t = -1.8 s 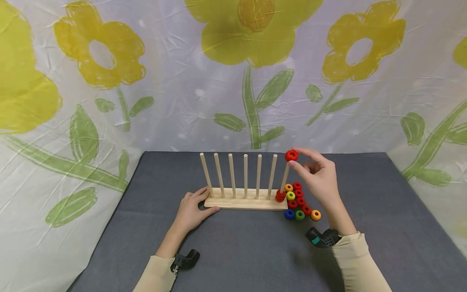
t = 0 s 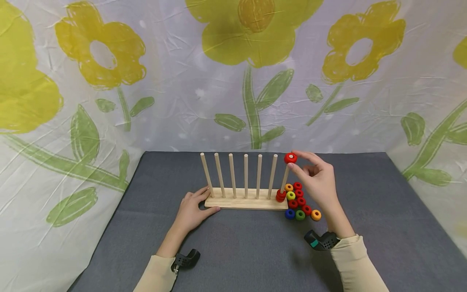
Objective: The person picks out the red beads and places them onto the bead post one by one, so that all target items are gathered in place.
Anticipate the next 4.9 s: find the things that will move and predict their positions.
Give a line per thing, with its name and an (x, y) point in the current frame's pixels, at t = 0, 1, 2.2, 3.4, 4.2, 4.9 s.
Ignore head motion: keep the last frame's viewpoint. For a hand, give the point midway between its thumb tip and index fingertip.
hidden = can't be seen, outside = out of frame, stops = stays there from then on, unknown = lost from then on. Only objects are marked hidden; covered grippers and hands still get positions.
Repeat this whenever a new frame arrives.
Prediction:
red wooden bead: (290, 158) (282, 190) stops
right hand: (284, 159) (284, 160) (303, 172) (294, 185) stops

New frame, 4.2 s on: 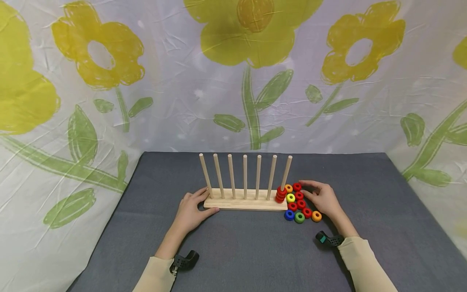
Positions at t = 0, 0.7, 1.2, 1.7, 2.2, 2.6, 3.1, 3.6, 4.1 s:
red wooden bead: (297, 187) (297, 186) (299, 186) (299, 186) (299, 186) (300, 186) (305, 178) (311, 169) (308, 170)
right hand: (293, 186) (291, 187) (293, 186) (293, 186) (292, 186) (293, 186) (298, 178) (304, 169) (301, 169)

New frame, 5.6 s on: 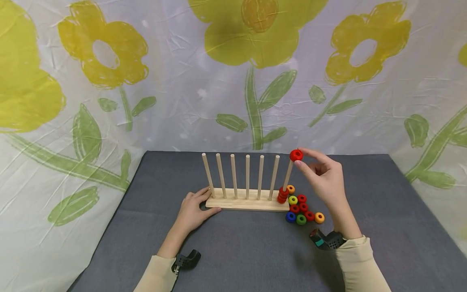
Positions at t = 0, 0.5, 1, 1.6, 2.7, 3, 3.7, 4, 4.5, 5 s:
red wooden bead: (296, 155) (293, 158) (292, 159) (292, 158) (289, 172) (284, 187) stops
right hand: (290, 157) (287, 159) (287, 161) (286, 161) (286, 161) (286, 161) (295, 163) (310, 170) (316, 178) (306, 184)

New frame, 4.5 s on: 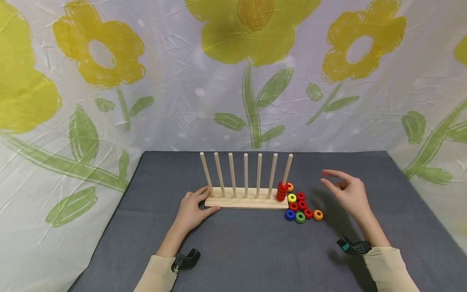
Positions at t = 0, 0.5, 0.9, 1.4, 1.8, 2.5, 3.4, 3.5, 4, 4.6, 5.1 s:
red wooden bead: (301, 196) (301, 196) (301, 196) (301, 196) (300, 196) (301, 194) (301, 193) (303, 192) (307, 186) (304, 175) (302, 160)
right hand: (314, 176) (304, 182) (297, 189) (295, 194) (295, 196) (295, 195) (295, 194) (296, 192) (301, 187) (298, 176) (296, 161)

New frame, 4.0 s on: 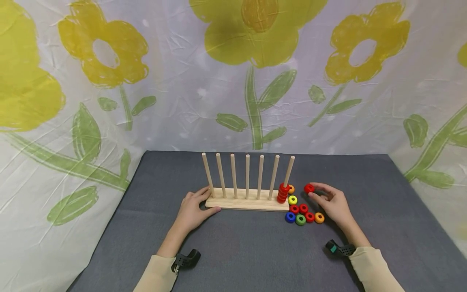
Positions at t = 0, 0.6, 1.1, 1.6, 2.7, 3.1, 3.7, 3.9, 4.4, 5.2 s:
red wooden bead: (309, 188) (306, 177) (304, 162) (302, 152) (292, 157) (292, 159) (292, 159) (292, 159) (292, 159) (285, 183)
right hand: (302, 188) (299, 177) (298, 163) (298, 154) (286, 159) stops

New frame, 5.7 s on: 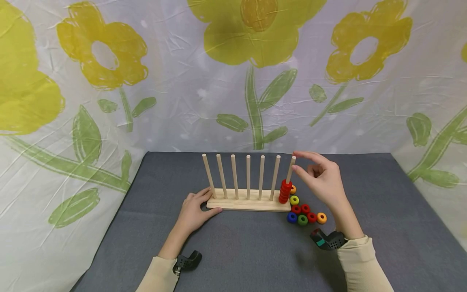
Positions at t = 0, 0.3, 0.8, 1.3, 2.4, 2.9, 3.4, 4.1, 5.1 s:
right hand: (287, 162) (291, 162) (324, 175) (316, 188) (303, 205) (299, 207) (299, 207) (301, 202) (301, 202)

